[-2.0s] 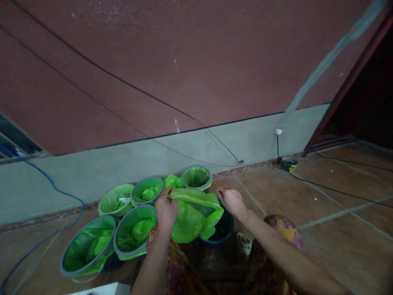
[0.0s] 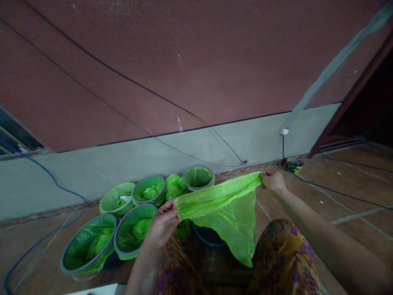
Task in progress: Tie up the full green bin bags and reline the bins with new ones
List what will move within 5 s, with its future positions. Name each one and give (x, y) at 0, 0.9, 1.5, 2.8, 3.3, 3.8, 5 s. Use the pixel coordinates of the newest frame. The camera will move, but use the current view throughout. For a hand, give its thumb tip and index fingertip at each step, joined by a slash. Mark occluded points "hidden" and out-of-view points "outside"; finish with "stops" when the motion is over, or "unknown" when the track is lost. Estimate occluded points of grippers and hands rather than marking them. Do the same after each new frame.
green plastic bin bag: (226, 211) (208, 201) (202, 201) (217, 174) (187, 228) (188, 241) (174, 251)
left hand: (179, 210)/(181, 201) (163, 209)/(165, 201) (181, 203)/(183, 196) (157, 204)/(160, 202) (134, 204)/(133, 204) (136, 222)/(147, 225) (151, 259)/(149, 257)
right hand: (261, 174)/(257, 176) (261, 220)/(260, 224) (201, 223)/(199, 220) (266, 234)/(260, 239) unknown

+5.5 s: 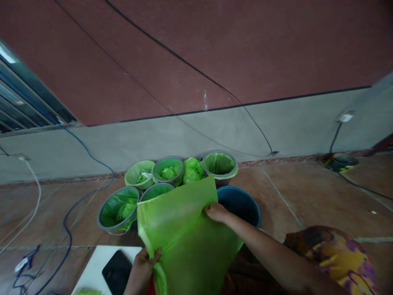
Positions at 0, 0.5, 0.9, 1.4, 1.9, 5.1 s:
green plastic bin bag: (187, 238) (182, 240) (214, 226) (313, 209) (310, 196) (295, 241)
left hand: (165, 250)/(162, 248) (158, 252)/(157, 250) (167, 220)/(164, 212) (226, 180)/(217, 165) (226, 183)/(226, 169) (241, 216)/(238, 211)
right hand: (202, 208)/(207, 214) (201, 211)/(197, 208) (243, 196)/(238, 193) outside outside outside/(390, 279)

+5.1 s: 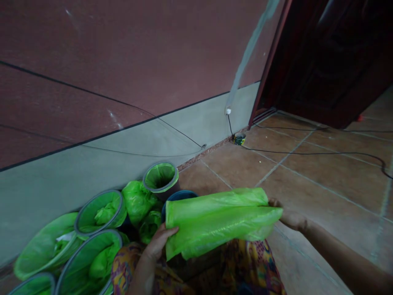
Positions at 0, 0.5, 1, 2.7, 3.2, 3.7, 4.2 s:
green plastic bin bag: (218, 221) (208, 216) (164, 218) (188, 211) (190, 213) (188, 220) (191, 224)
left hand: (179, 227)/(180, 221) (151, 221)/(152, 219) (141, 211)/(146, 211) (169, 205)/(169, 199) (177, 215)/(181, 212) (164, 242)/(164, 243) (160, 217)/(162, 215)
right hand: (263, 211)/(260, 211) (256, 200)/(255, 204) unknown

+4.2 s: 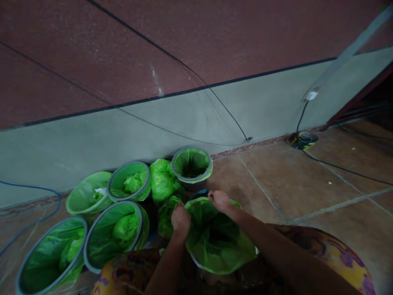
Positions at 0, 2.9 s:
green plastic bin bag: (218, 235) (215, 225)
left hand: (184, 211)/(185, 208) (186, 201)/(187, 208)
right hand: (209, 197)/(208, 198) (228, 195)/(227, 199)

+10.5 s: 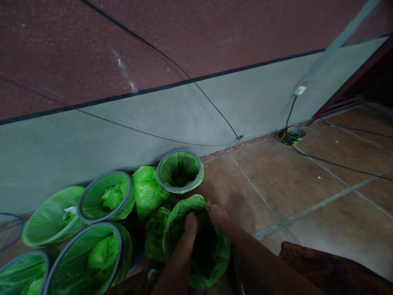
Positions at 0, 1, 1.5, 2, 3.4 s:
grey bin rim ring: (180, 170) (180, 170) (180, 172) hidden (200, 242)
right hand: (208, 208)/(207, 202) (199, 207)/(197, 203) (195, 179)/(201, 178) unknown

